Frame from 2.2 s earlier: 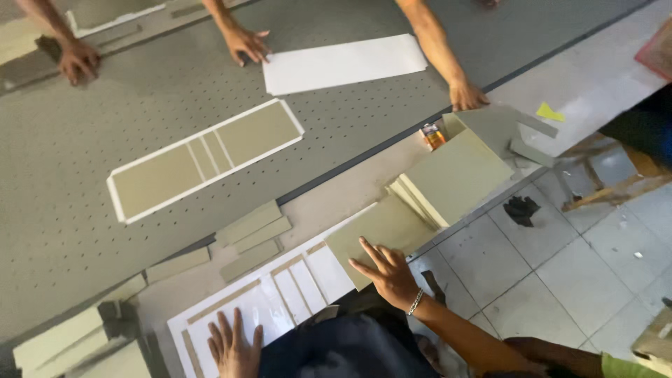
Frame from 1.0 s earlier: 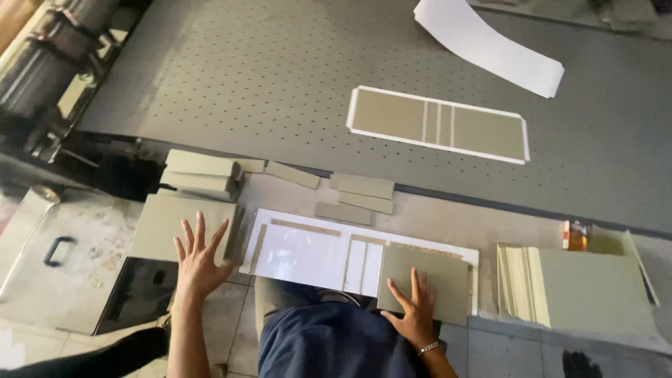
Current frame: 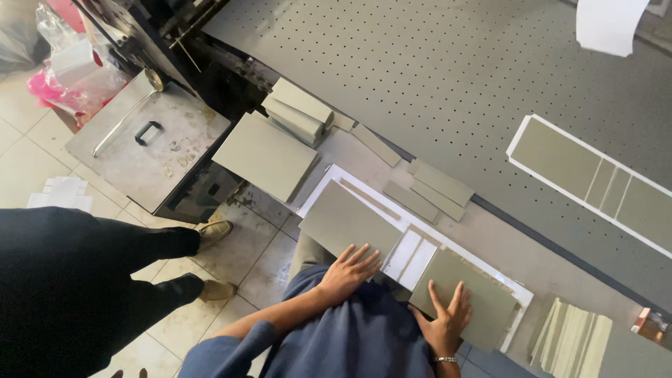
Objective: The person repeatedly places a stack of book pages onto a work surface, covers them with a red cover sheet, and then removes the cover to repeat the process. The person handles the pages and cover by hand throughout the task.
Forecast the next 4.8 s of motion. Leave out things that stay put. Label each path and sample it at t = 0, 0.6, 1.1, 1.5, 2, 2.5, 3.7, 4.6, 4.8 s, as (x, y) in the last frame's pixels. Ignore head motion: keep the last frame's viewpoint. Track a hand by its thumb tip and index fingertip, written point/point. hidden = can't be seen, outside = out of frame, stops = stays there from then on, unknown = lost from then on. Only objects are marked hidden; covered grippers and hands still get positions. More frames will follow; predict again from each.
large grey cardboard panel: (350, 224) (359, 222) (368, 227) (368, 227) (368, 227) (368, 227) (368, 227) (364, 222) (362, 223)
narrow grey cardboard strip: (411, 202) (411, 202) (411, 202) (420, 193) (419, 192) (406, 202) (409, 250) stops
narrow grey cardboard strip: (442, 183) (442, 183) (442, 183) (449, 181) (450, 183) (442, 190) (421, 260) stops
left hand: (366, 275)/(381, 265) (377, 275)/(392, 260) (395, 198)/(406, 190) (393, 194)/(401, 182) (400, 212)/(408, 190) (395, 228)/(400, 201) (403, 279)/(410, 257) (402, 272)/(416, 247) (401, 273)/(415, 245)
right hand: (410, 307)/(431, 282) (422, 298)/(434, 285) (449, 217)/(454, 201) (451, 219)/(454, 205) (450, 222)/(463, 206) (441, 217)/(450, 207) (403, 280)/(419, 270) (417, 268)/(432, 246) (413, 268)/(430, 245)

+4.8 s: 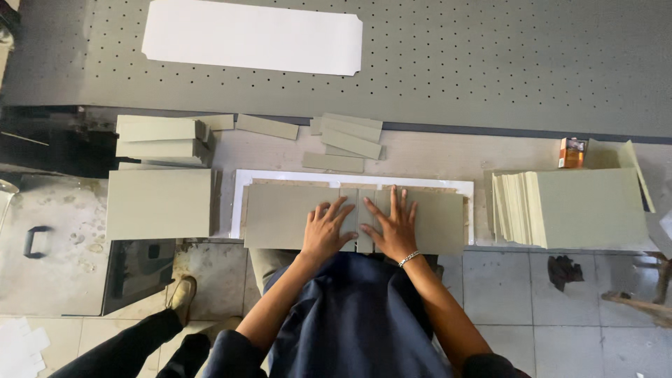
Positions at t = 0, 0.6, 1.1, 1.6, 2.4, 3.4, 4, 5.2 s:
red cover sheet with white back: (253, 37) (253, 37) (253, 37) (253, 37) (384, 37) (404, 140) (351, 230) (352, 224)
left hand: (354, 238)/(352, 207) (344, 220)/(354, 200) (322, 243)/(324, 213) (327, 215)/(320, 184) (341, 205)/(344, 156) (237, 133)/(210, 116) (232, 211)/(240, 197) (238, 207)/(247, 192)
right hand: (362, 227)/(365, 199) (361, 225)/(374, 194) (425, 236)/(436, 213) (460, 151)/(470, 133) (479, 71)/(472, 52) (614, 101)/(621, 102) (456, 215)/(458, 205) (458, 212)/(463, 203)

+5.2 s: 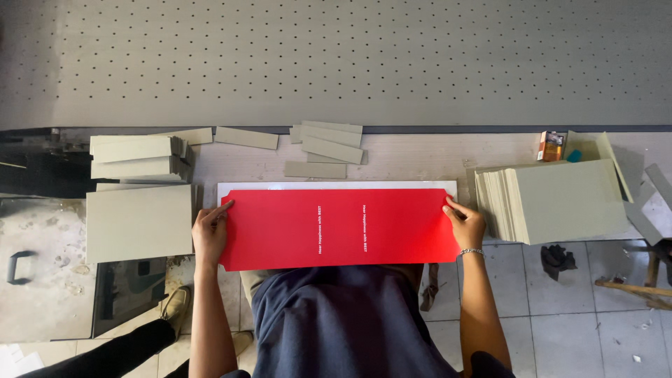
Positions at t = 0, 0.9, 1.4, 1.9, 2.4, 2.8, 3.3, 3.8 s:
left hand: (221, 219)/(230, 204) (229, 215)/(235, 200) (230, 215)/(235, 202) (310, 213)/(299, 190) (360, 230)/(361, 208) (280, 215)/(263, 194) (330, 270)/(344, 250) (310, 243)/(323, 236)
right hand: (444, 209)/(449, 200) (448, 209)/(454, 199) (446, 208)/(453, 201) (322, 223)/(335, 190) (370, 215)/(376, 192) (300, 239)/(305, 208) (357, 265)/(354, 228) (389, 237)/(372, 222)

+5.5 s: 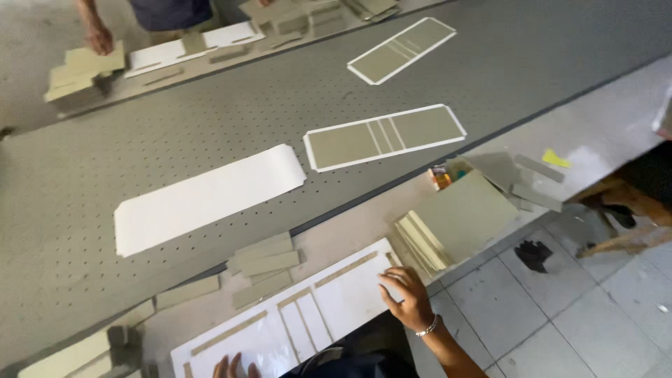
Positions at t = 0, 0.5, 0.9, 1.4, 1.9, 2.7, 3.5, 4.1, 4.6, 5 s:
large grey cardboard panel: (465, 214) (464, 213) (462, 213) (369, 301) (362, 292) stops
large grey cardboard panel: outside outside outside outside outside outside outside (235, 363) stops
right hand: (381, 284)/(381, 275) (484, 257)/(459, 223) (469, 247)/(447, 238) (366, 332)/(345, 327) (360, 328)/(337, 322) (354, 334)/(340, 315) (353, 341)/(338, 320) (339, 332)/(334, 320) (295, 268)/(288, 253) (286, 264)/(279, 247)

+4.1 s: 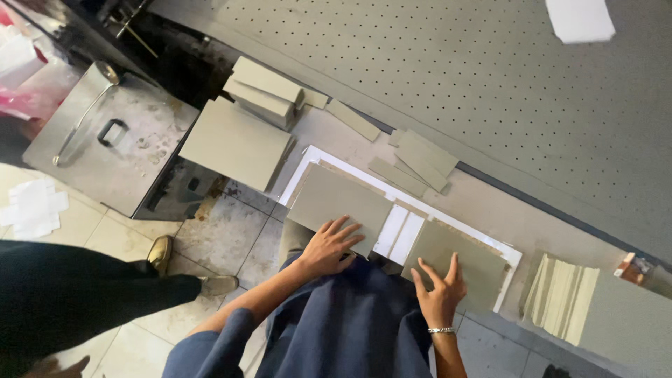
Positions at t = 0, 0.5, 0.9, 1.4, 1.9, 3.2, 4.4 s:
narrow grey cardboard strip: (397, 176) (402, 181) (400, 179) (399, 191) (389, 231) stops
narrow grey cardboard strip: (421, 168) (421, 168) (417, 163) (436, 215) (405, 239) stops
left hand: (353, 254)/(364, 238) (383, 178)/(399, 164) (382, 178)/(394, 162) (375, 203)/(392, 182) (378, 244)/(388, 230) (386, 240)/(401, 221) (375, 201)/(368, 170)
right hand: (415, 272)/(421, 262) (431, 195)/(441, 180) (426, 185)/(435, 168) (428, 236)/(448, 219) (390, 264)/(409, 246) (409, 241)/(420, 222) (381, 99)/(395, 70)

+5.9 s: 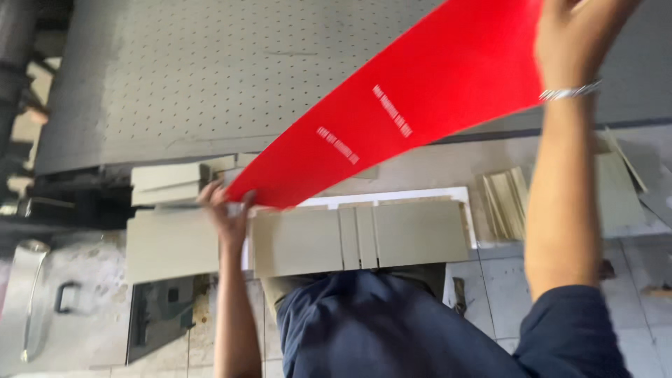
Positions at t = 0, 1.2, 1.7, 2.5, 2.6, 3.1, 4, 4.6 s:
red cover sheet with white back: (383, 121) (361, 243) (361, 245) (356, 247) (355, 247) (353, 246) (354, 247) (354, 239)
left hand: (251, 197)/(225, 189) (247, 239)/(251, 228) (248, 241)/(252, 229) (253, 243)/(255, 227) (250, 243)/(253, 227) (248, 240)/(253, 223) (252, 240)/(255, 225) (274, 237)/(261, 218)
right hand: (554, 8)/(561, 34) (465, 222)/(462, 213) (465, 221)/(463, 212) (462, 222)/(463, 215) (464, 222)/(464, 215) (464, 222)/(464, 214) (463, 224)/(465, 214) (387, 212)/(395, 200)

